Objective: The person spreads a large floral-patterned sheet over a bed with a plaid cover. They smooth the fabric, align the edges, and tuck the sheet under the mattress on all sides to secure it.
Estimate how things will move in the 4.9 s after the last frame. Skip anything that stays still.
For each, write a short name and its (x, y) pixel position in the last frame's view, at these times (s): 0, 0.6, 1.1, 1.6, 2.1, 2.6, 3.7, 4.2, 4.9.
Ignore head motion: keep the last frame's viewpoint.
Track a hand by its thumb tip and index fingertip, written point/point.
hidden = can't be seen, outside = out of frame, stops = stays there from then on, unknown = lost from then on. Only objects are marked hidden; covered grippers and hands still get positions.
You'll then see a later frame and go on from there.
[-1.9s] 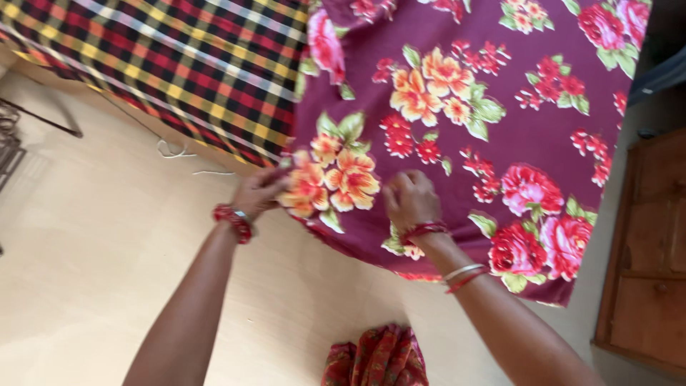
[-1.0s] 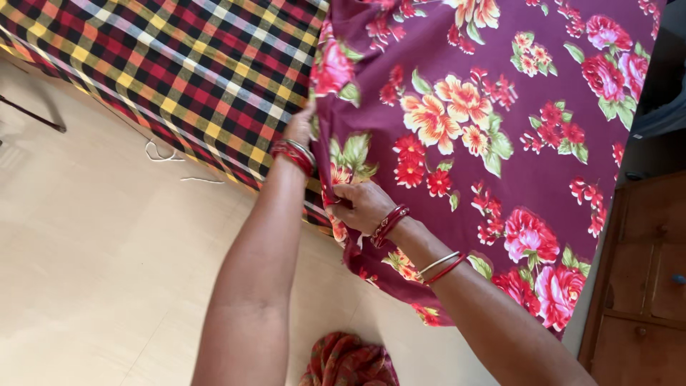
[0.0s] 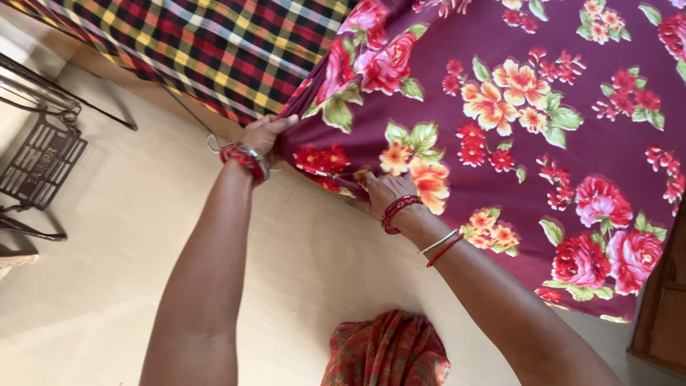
maroon floral bedsheet: (504, 145) (513, 148) (495, 147) (471, 139) (477, 138) (483, 133) (465, 91) (474, 81) (468, 89)
left hand: (291, 117)/(288, 122) (348, 153)/(340, 151) (271, 68)/(283, 79) (145, 97)/(164, 97) (235, 124)/(238, 125) (256, 102)/(244, 93) (171, 112)/(183, 105) (196, 25)/(192, 23) (173, 12)/(183, 13)
right hand: (362, 203)/(359, 174) (351, 126)/(360, 129) (311, 165)/(320, 158) (316, 181)/(314, 160) (291, 89)/(299, 107) (243, 161)/(255, 157) (274, 24)/(292, 35) (205, 62)/(216, 71) (343, 0)/(351, 27)

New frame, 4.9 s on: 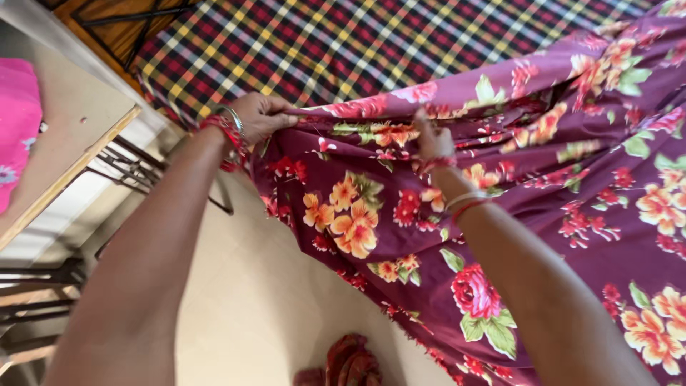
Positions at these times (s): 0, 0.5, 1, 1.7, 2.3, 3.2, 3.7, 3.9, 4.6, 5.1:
maroon floral bedsheet: (525, 198) (530, 202) (538, 196) (492, 162) (449, 181) (416, 135) (350, 143) (348, 148) (343, 161) (323, 123)
left hand: (297, 119)/(302, 118) (286, 123)/(290, 122) (326, 116)/(310, 59) (153, 14)/(171, 9) (131, 83)/(147, 86) (187, 71)/(187, 61) (176, 108)/(180, 96) (177, 112)/(183, 104) (197, 122)/(198, 127) (202, 135)/(203, 136)
right hand: (419, 114)/(421, 131) (416, 123)/(414, 127) (303, 44)/(308, 42) (377, 123)/(408, 103) (333, 130)/(342, 132) (310, 103)/(322, 63) (329, 81)/(336, 68) (329, 98)/(338, 81) (302, 105)/(310, 104) (269, 19)/(268, 18)

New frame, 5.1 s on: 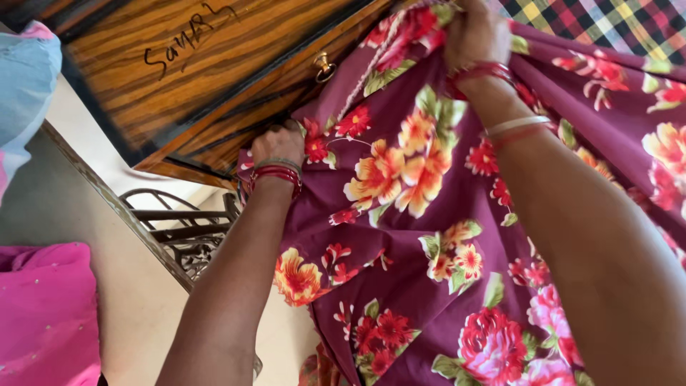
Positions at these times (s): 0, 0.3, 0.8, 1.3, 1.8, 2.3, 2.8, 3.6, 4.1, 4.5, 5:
maroon floral bedsheet: (461, 209) (450, 221) (487, 254) (484, 260) (496, 217) (491, 208) (501, 191) (468, 157) (451, 146) (445, 137) (447, 152)
left hand: (288, 138)/(287, 136) (285, 139)/(284, 133) (285, 173)/(277, 176) (303, 161)/(289, 151) (302, 163)/(284, 149) (269, 146)/(263, 143) (312, 144)/(315, 120) (368, 101)/(350, 60) (366, 100)/(352, 58) (368, 96)/(359, 57) (359, 98)/(348, 74)
right hand: (463, 18)/(461, 13) (409, 92)/(416, 66) (331, 304)/(353, 287) (306, 314)/(311, 296) (396, 189)/(398, 175) (400, 151)/(406, 149) (374, 162)/(371, 158) (513, 59)/(523, 39) (589, 5)/(598, 6) outside (449, 76)/(491, 40)

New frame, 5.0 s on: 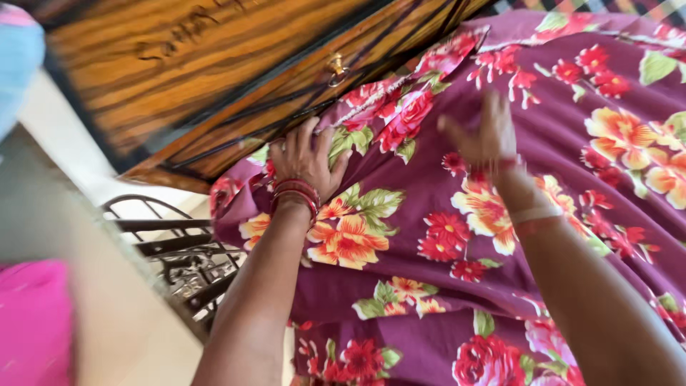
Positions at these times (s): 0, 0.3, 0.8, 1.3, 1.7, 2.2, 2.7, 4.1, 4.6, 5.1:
maroon floral bedsheet: (450, 214) (464, 235) (464, 286) (540, 331) outside outside outside outside (559, 284) (455, 222)
left hand: (344, 153)/(330, 125) (316, 120)/(316, 117) (326, 207)/(309, 175) (272, 240)/(261, 208) (328, 320)/(310, 277) outside/(365, 349) outside/(342, 356) (332, 312)/(316, 260) (300, 210)/(256, 210) (322, 172)/(307, 180)
right hand: (444, 125)/(489, 87) (464, 161)/(473, 160) (433, 226)/(451, 190) (441, 317)/(444, 308) outside outside outside outside (476, 266)/(473, 258) (440, 117)/(449, 93)

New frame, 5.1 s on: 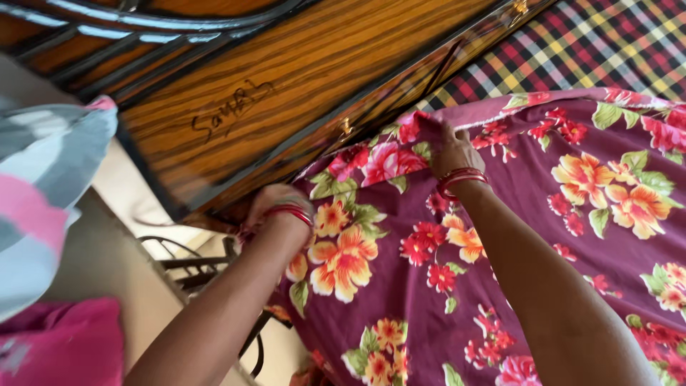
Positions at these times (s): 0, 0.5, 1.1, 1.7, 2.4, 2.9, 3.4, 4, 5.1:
maroon floral bedsheet: (450, 247) (427, 200) (412, 180) (448, 166) (427, 167) (431, 165) (426, 162) (431, 156) (409, 163)
left hand: (323, 197)/(309, 204) (347, 157)/(341, 125) (344, 157)/(342, 122) (393, 116)/(358, 92) (384, 158)/(358, 139) (385, 162)/(351, 124) (403, 140)/(374, 96) (407, 97)/(375, 81) (309, 168)/(293, 136)
right hand: (435, 146)/(443, 125) (460, 101)/(472, 81) (442, 57)/(449, 39) (452, 87)/(453, 73) (462, 41)/(463, 43) (462, 57)/(474, 45) (419, 89)/(423, 71) (408, 46)/(416, 40) (396, 74)/(401, 69)

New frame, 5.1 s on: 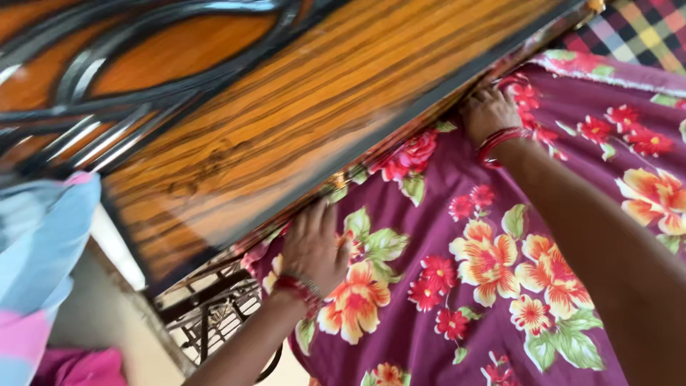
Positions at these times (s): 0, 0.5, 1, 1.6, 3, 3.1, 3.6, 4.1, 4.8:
maroon floral bedsheet: (472, 236) (465, 277) (462, 299) (499, 324) (460, 321) (460, 324) (489, 321) (508, 345) (633, 309)
left hand: (348, 242)/(331, 202) (357, 261)/(316, 212) (343, 248)/(315, 206) (330, 300)/(291, 247) (354, 270)/(317, 216) (353, 274)/(319, 218) (313, 282)/(302, 227) (261, 310)/(245, 289) (422, 209)/(421, 191)
right hand: (459, 112)/(464, 103) (384, 211)/(387, 157) (373, 221)/(406, 182) (339, 266)/(338, 238) (335, 243)/(350, 202) (336, 244)/(349, 202) (342, 247)/(365, 198) (371, 299)/(376, 267) (496, 217)/(524, 181)

